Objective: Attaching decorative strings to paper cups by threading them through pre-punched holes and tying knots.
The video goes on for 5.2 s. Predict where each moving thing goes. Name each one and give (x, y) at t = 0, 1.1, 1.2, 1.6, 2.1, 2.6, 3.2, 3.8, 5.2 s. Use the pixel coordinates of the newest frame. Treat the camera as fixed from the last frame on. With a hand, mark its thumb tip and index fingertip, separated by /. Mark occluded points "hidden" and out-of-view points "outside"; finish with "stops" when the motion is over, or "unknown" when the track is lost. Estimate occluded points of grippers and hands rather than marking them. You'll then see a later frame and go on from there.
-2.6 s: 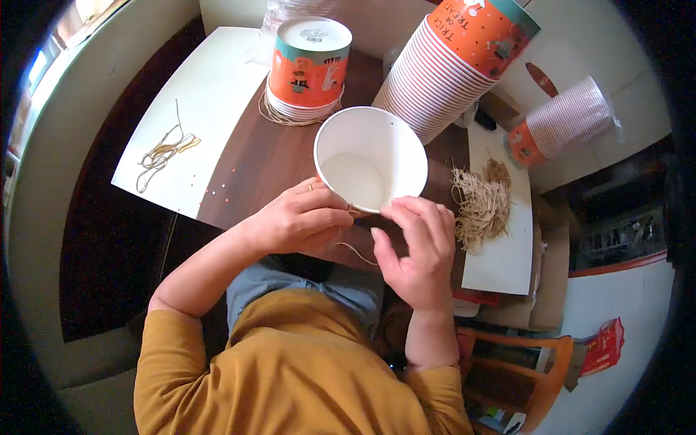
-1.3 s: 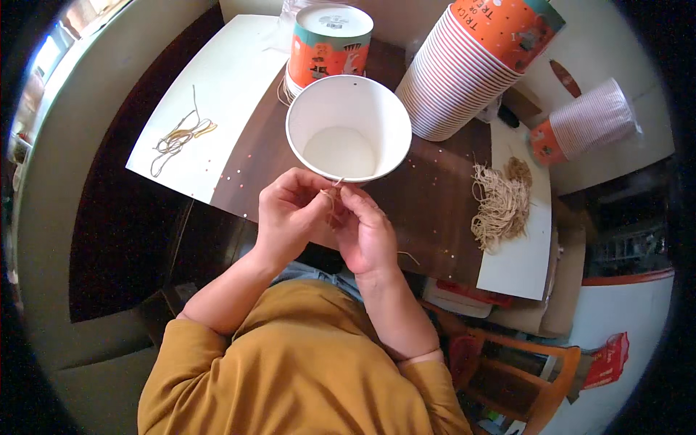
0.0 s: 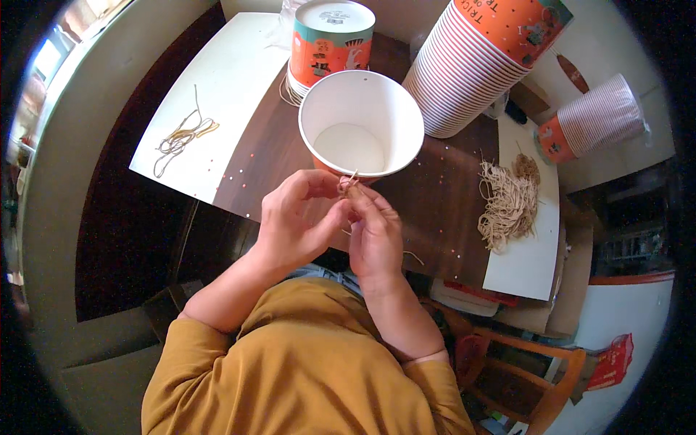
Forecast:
orange Halloween paper cup: (360, 126) (363, 121) (363, 121) (364, 121) (363, 122) (360, 121) (360, 120) (355, 129) (387, 161)
piece of beige twine: (349, 191) (357, 180) (356, 180) (355, 182) (352, 181) (350, 182) (351, 180) (337, 191) (424, 172)
left hand: (345, 203)/(337, 179) (349, 192)/(352, 179) (347, 193)/(350, 180) (346, 191)/(344, 184) (336, 186)/(333, 179) (338, 191)/(333, 185) (337, 192)/(333, 185) (332, 210)/(325, 216) (338, 150)/(350, 191)
right hand: (356, 190)/(345, 182) (362, 185)/(355, 175) (363, 184)/(352, 175) (371, 180)/(359, 177) (377, 178)/(362, 175) (380, 179)/(365, 174) (362, 174)/(355, 174) (338, 203)/(336, 188) (450, 126)/(437, 143)

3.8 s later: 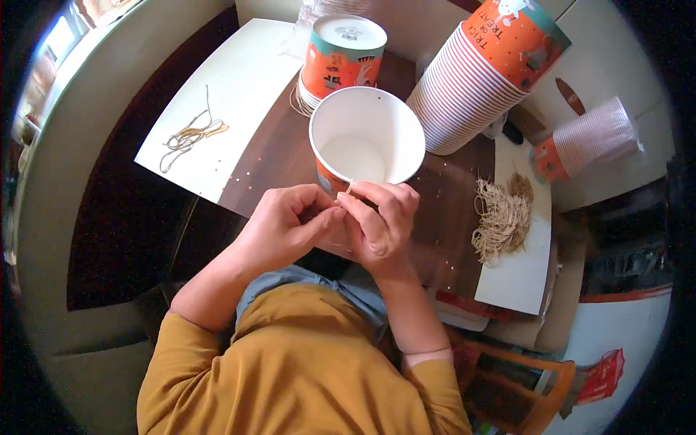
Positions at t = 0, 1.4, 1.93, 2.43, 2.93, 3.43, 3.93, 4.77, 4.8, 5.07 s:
orange Halloween paper cup: (365, 141) (394, 173) (392, 170) (382, 181) (397, 200) (401, 213) (401, 215) (412, 185) (412, 185) (404, 182)
piece of beige twine: (345, 198) (427, 185) (367, 196) (413, 197) (415, 219) (367, 191) (357, 188) (459, 191) (460, 191) (448, 176)
left hand: (339, 215)/(331, 220) (350, 159)/(357, 199) (353, 197)/(374, 137) (391, 139)/(392, 93) (357, 185)/(354, 142) (343, 187)/(346, 175) (341, 189)/(350, 177) (335, 213)/(342, 219) (341, 205)/(347, 214) (364, 197)/(373, 196)
right hand: (345, 210)/(344, 195) (453, 144)/(440, 159) (409, 181)/(441, 115) (390, 147)/(383, 142) (378, 163)/(378, 168) (366, 188)/(367, 193) (359, 186)/(360, 193) (382, 243)/(390, 217) (385, 241)/(394, 219) (397, 230)/(406, 220)

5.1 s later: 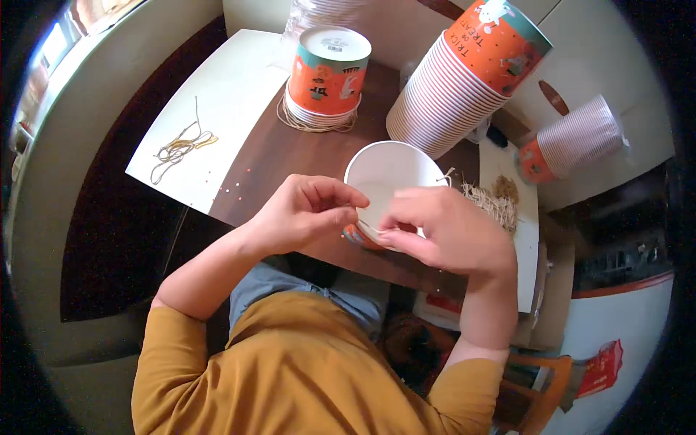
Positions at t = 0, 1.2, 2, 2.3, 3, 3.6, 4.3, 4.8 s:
orange Halloween paper cup: (393, 190) (379, 211) (315, 162) (317, 162) (318, 163) (317, 164) (324, 162) (326, 162)
piece of beige twine: (435, 183) (391, 219) (308, 173) (313, 168) stops
left hand: (354, 205)/(362, 205) (326, 244)/(326, 239) (307, 232)/(307, 226) (315, 238)/(309, 231) (308, 239)/(308, 229) (307, 238)/(311, 231) (297, 229)/(298, 222) (300, 224)/(299, 218)
right hand: (386, 237)/(394, 227) (341, 262)/(344, 253) (328, 233)/(314, 222) (329, 228)/(314, 225) (328, 226)/(313, 221) (329, 226)/(312, 220) (332, 231)/(332, 226) (325, 235)/(324, 230)

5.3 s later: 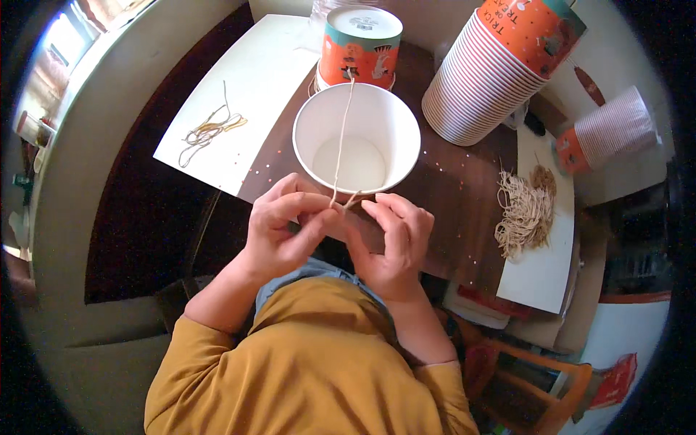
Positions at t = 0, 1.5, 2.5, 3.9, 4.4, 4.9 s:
orange Halloween paper cup: (357, 141) (282, 22) (371, 34) (367, 43) stops
orange Halloween paper cup: (530, 33) (530, 33) (528, 28) (393, 163) (403, 187) (403, 187)
piece of beige twine: (340, 147) (347, 151) (366, 94) stops
piece of beige twine: hidden hidden hidden hidden (530, 183) (541, 128)
left hand: (331, 214)/(334, 206) (228, 57)/(265, 18) (377, 66)/(341, 13) (348, 140)/(364, 117) (365, 136)/(366, 99) (485, 152)/(491, 106)
right hand: (351, 222)/(365, 200) (426, 95)/(427, 17) (541, 14)/(573, 1) (482, 207)/(487, 204) (535, 169)/(536, 169) (581, 114)/(576, 111)

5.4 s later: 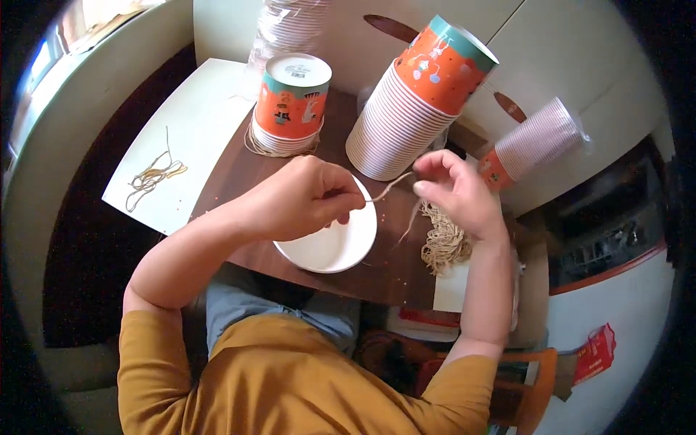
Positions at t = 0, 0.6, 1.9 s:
orange Halloween paper cup: (326, 231) (326, 231) (344, 240)
piece of beige twine: (400, 179) (344, 179) (312, 209)
left hand: (357, 203)/(355, 210) (329, 181)/(326, 166) (289, 206)/(295, 198)
right hand: (417, 183)/(421, 165) (347, 181)/(351, 178) (315, 209)/(315, 216)

